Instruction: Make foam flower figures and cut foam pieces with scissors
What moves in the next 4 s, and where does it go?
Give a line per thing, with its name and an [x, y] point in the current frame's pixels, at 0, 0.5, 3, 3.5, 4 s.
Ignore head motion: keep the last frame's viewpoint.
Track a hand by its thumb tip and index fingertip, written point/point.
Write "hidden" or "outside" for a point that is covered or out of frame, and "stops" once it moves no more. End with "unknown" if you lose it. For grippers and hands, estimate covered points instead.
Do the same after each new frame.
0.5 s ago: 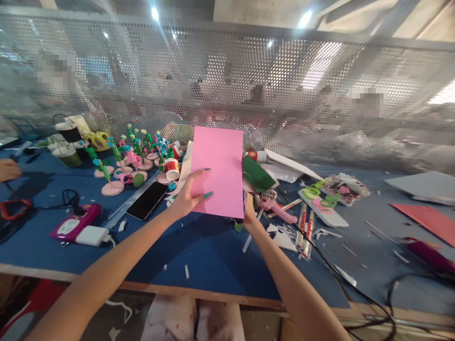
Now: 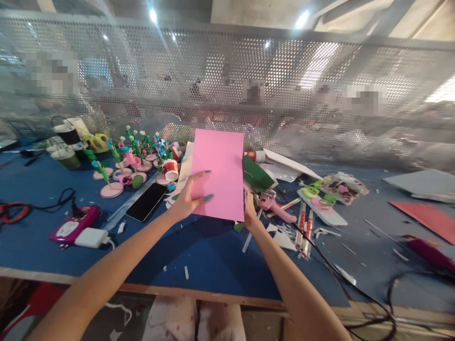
pink foam sheet: [219, 174] [220, 176] [223, 186] [224, 188] [210, 170]
blue-handled scissors: [245, 202] [246, 200] [247, 191] [246, 188] [246, 184]
left hand: [210, 196]/[205, 174] [212, 198]/[207, 175] [215, 205]/[211, 183] [216, 207]/[213, 184] [205, 192]/[200, 173]
right hand: [231, 190]/[228, 187] [233, 189]/[232, 187] [239, 181]/[237, 185] [238, 182]/[237, 185] [237, 182]/[238, 190]

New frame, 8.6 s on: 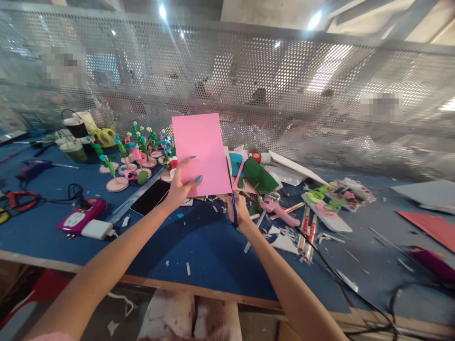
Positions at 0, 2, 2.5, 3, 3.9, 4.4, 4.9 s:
pink foam sheet: [202, 155] [204, 157] [205, 158] [206, 157] [207, 125] [205, 131] [216, 142]
blue-handled scissors: [232, 195] hidden hidden [238, 192] [233, 194] [234, 194] [242, 186]
left hand: [200, 178]/[190, 160] [202, 179]/[191, 161] [201, 179]/[193, 161] [202, 179]/[194, 161] [198, 155]/[190, 132] [198, 158]/[189, 137] [207, 165]/[201, 145]

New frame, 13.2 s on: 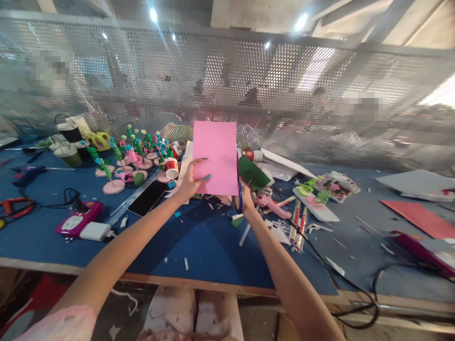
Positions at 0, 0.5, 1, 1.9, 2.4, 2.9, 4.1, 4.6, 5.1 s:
pink foam sheet: [215, 158] [216, 159] [216, 159] [211, 153] [190, 141] [189, 142] [198, 138] [195, 135] [187, 126]
blue-handled scissors: [240, 188] [239, 187] [239, 188] [235, 188] [233, 188] [233, 188] [226, 189] [226, 192] [223, 193]
left hand: [211, 176]/[203, 160] [211, 177]/[203, 161] [211, 178]/[203, 161] [205, 173]/[198, 157] [185, 164]/[176, 147] [185, 164]/[175, 146] [192, 162]/[183, 141] [192, 159]/[181, 140] [186, 154]/[173, 133]

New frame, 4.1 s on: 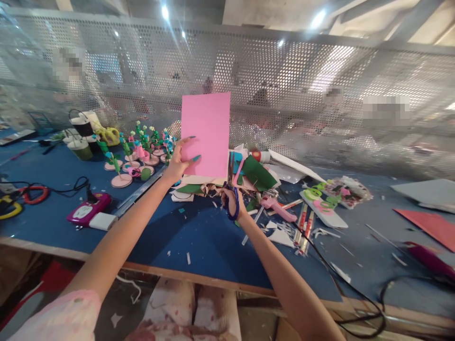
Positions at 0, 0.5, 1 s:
pink foam sheet: [205, 135] [203, 133] [195, 124]
left hand: [198, 159]/[190, 139] [198, 157]/[189, 137] [193, 151]/[181, 130]

